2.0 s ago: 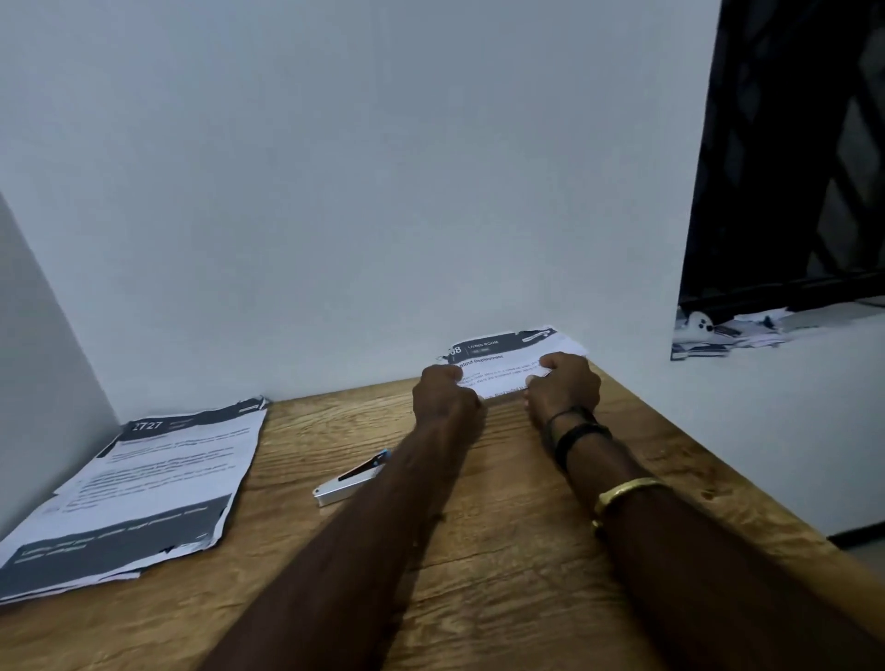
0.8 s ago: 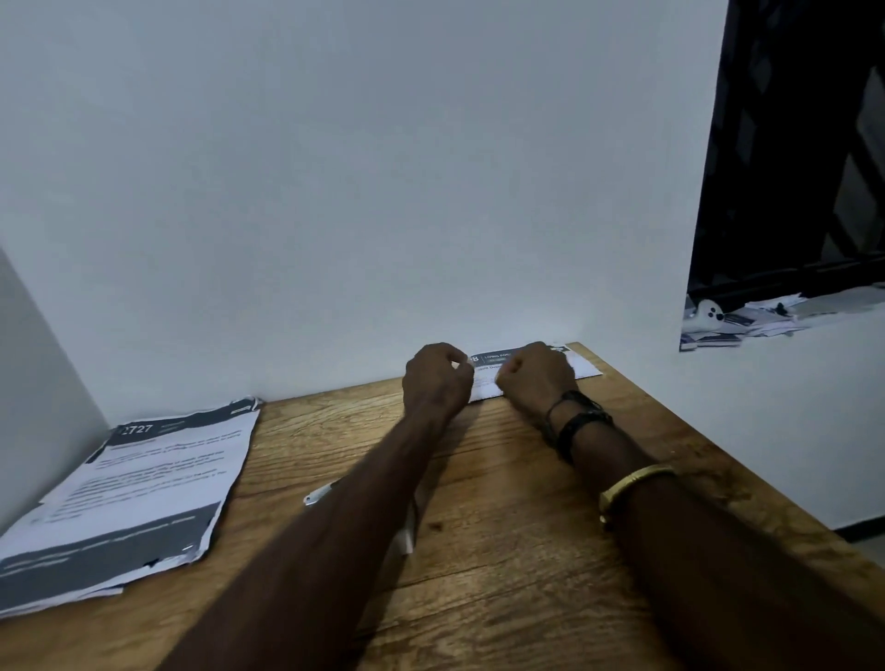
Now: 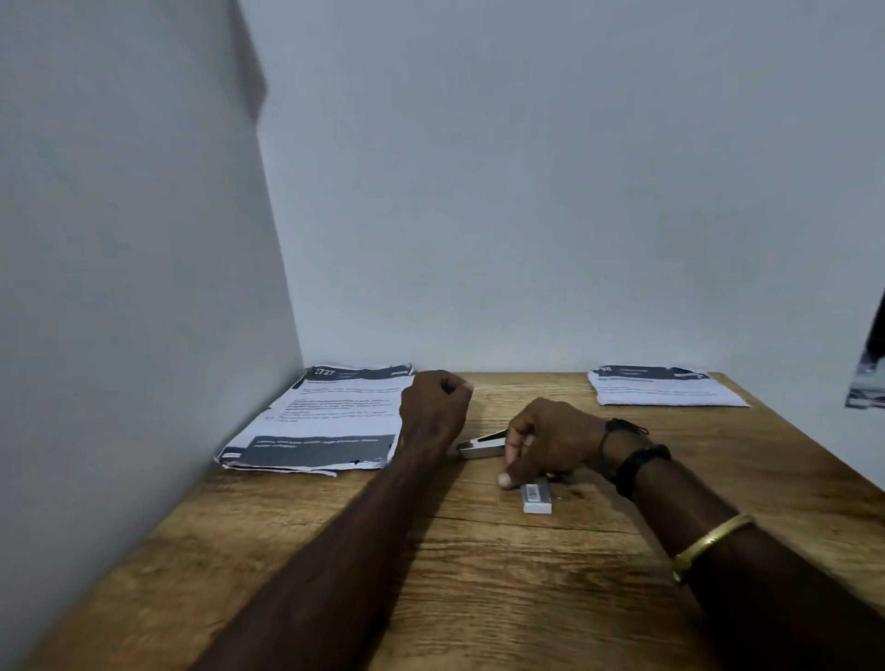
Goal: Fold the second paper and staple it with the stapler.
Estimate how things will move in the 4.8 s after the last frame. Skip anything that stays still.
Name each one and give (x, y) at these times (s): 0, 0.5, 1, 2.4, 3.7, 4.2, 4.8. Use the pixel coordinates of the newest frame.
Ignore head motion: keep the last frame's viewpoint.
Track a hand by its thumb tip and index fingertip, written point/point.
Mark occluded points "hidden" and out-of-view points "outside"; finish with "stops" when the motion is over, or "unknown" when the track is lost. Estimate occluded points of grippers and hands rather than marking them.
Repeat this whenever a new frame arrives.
printed paper numbered 2727: (329, 416) (329, 416) (322, 418) (494, 404) (517, 420) (534, 424) (505, 353)
left hand: (468, 382)/(468, 390) (380, 393)/(389, 382) (361, 405)/(371, 387) (435, 381)/(418, 376) (475, 394)/(473, 387) (522, 367)/(522, 360) (433, 332)/(451, 348)
right hand: (496, 483)/(512, 468) (426, 395)/(424, 400) (398, 399)/(410, 391) (564, 404)/(562, 409) (562, 406)/(565, 388) (562, 363)/(562, 363) (572, 343)/(571, 342)

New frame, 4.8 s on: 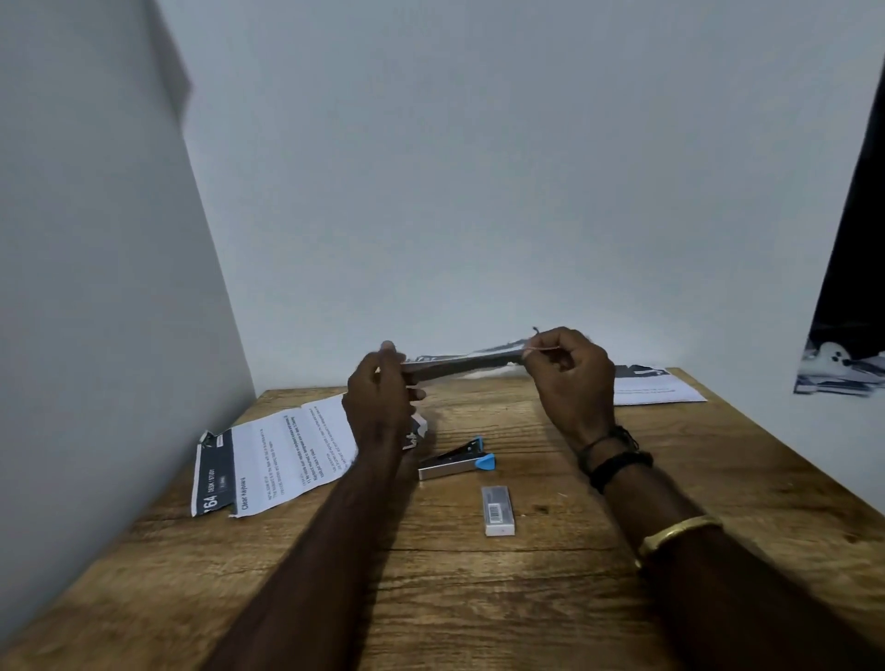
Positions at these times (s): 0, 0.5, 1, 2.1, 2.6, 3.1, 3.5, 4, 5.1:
printed paper numbered 2727: (465, 362) (457, 406) (458, 406) (464, 430) (461, 437) (460, 443) (461, 442) (462, 443) (464, 404)
silver and blue stapler: (458, 461) (458, 461) (445, 464) (453, 375) (425, 357) (416, 362) (421, 363) (424, 366) (451, 475)
left hand: (385, 346)/(406, 361) (418, 407)/(416, 382) (415, 410)/(410, 382) (419, 408)/(416, 381) (418, 396)/(427, 386) (413, 402)/(423, 399) (415, 401)/(414, 400) (419, 402)/(416, 401) (425, 403)/(404, 367)
right hand: (530, 351)/(528, 349) (508, 410)/(508, 418) (463, 467)/(449, 444) (466, 384)/(454, 374) (439, 371)/(434, 355) (435, 373)/(431, 363) (439, 375)/(433, 364) (441, 376)/(435, 369) (483, 475)/(461, 456)

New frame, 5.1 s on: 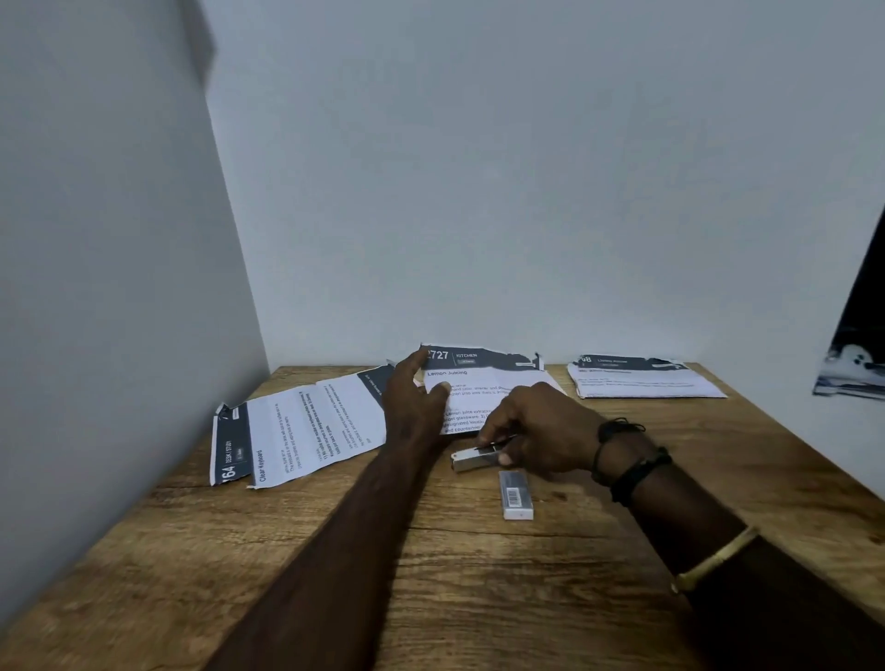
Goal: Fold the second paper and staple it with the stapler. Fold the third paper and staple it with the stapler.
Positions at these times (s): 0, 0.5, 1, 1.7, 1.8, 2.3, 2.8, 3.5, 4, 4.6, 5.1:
printed paper numbered 2727: (484, 387) (490, 381) (532, 350) (643, 366) (640, 371) (642, 375) stops
printed paper numbered 64: (307, 427) (307, 427) (307, 427) (307, 427) (307, 427) (307, 427) (307, 427) (310, 421) (332, 413) (438, 396) (483, 405)
silver and blue stapler: (481, 455) (502, 458) stops
left hand: (444, 385)/(424, 348) (444, 379)/(421, 350) (479, 358)/(450, 342) (600, 390)/(591, 376) (601, 395)/(598, 392) (610, 396)/(597, 395) (557, 372)/(551, 384) (374, 398)/(379, 392) (366, 402)/(369, 393) (391, 362)/(381, 354) (428, 380)/(431, 367)
right hand: (501, 459)/(480, 439) (550, 399)/(538, 391) (574, 370)/(573, 362) (671, 385)/(673, 382) (674, 389)/(671, 387) (669, 395)/(680, 391) (622, 386)/(616, 399) (417, 408)/(425, 405) (410, 386)/(426, 400) (519, 356)/(516, 355) (531, 366)/(553, 356)

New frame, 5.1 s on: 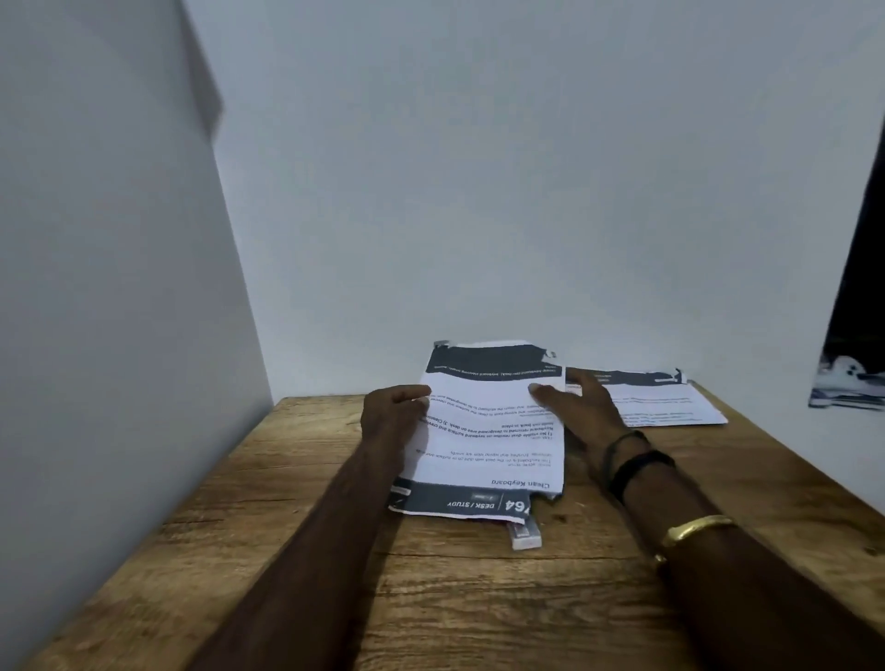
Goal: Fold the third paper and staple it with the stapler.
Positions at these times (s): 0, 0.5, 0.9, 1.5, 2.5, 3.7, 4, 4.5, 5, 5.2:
printed paper numbered 64: (484, 429) (491, 437) (485, 404) (464, 417) (463, 432) (477, 442) (480, 447) (488, 454) stops
silver and blue stapler: (500, 480) (500, 480) (500, 480) (500, 480) (481, 489) (492, 388) (488, 395) (481, 381) (466, 381) (466, 383)
left hand: (428, 407)/(431, 394) (429, 406)/(428, 397) (417, 365)/(417, 358) (425, 417)/(421, 393) (436, 427)/(435, 402) (452, 425)/(452, 406) (455, 429)/(449, 396) (463, 430)/(450, 394) (450, 408)/(446, 402) (450, 406)/(449, 403)
right hand: (528, 389)/(550, 378) (529, 406)/(538, 391) (547, 360)/(544, 359) (537, 417)/(527, 395) (504, 488)/(495, 473) (496, 398)/(494, 397) (483, 398)/(476, 388) (479, 388)/(479, 370) (466, 392)/(466, 374) (467, 392)/(468, 374)

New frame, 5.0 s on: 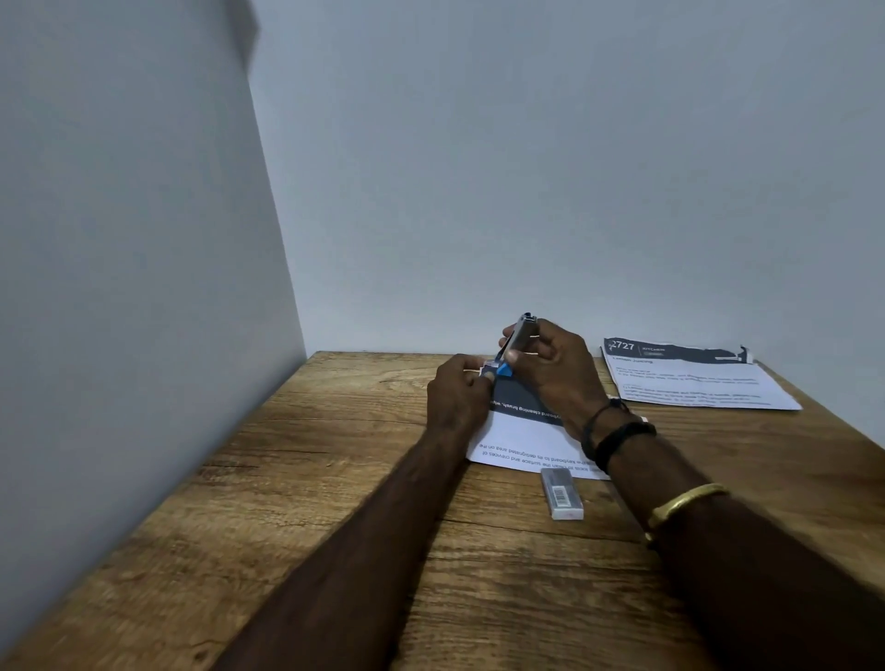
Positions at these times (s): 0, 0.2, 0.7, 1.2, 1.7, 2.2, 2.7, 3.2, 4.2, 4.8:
printed paper numbered 64: (528, 426) (528, 427) (537, 434) (544, 441) (527, 410) (523, 376) (525, 376) (644, 343) (707, 366) (718, 377)
silver and blue stapler: (516, 344) (516, 347) (514, 348) (516, 346) (524, 349) (532, 460) (560, 460) stops
left hand: (489, 373)/(485, 366) (489, 371)/(488, 368) (495, 389)/(482, 353) (500, 395)/(487, 350) (467, 377)/(478, 355) (480, 368)/(451, 337) (498, 365)/(458, 348) (605, 388)/(563, 351) (670, 396)/(647, 390) (638, 365)/(637, 367)
right hand: (509, 358)/(510, 338) (510, 358)/(511, 338) (509, 357)/(508, 342) (508, 351)/(508, 340) (514, 355)/(516, 334) (532, 466)/(520, 438) (576, 365)/(568, 370) (649, 363)/(652, 351) (724, 385)/(715, 397) (702, 373)/(692, 376)

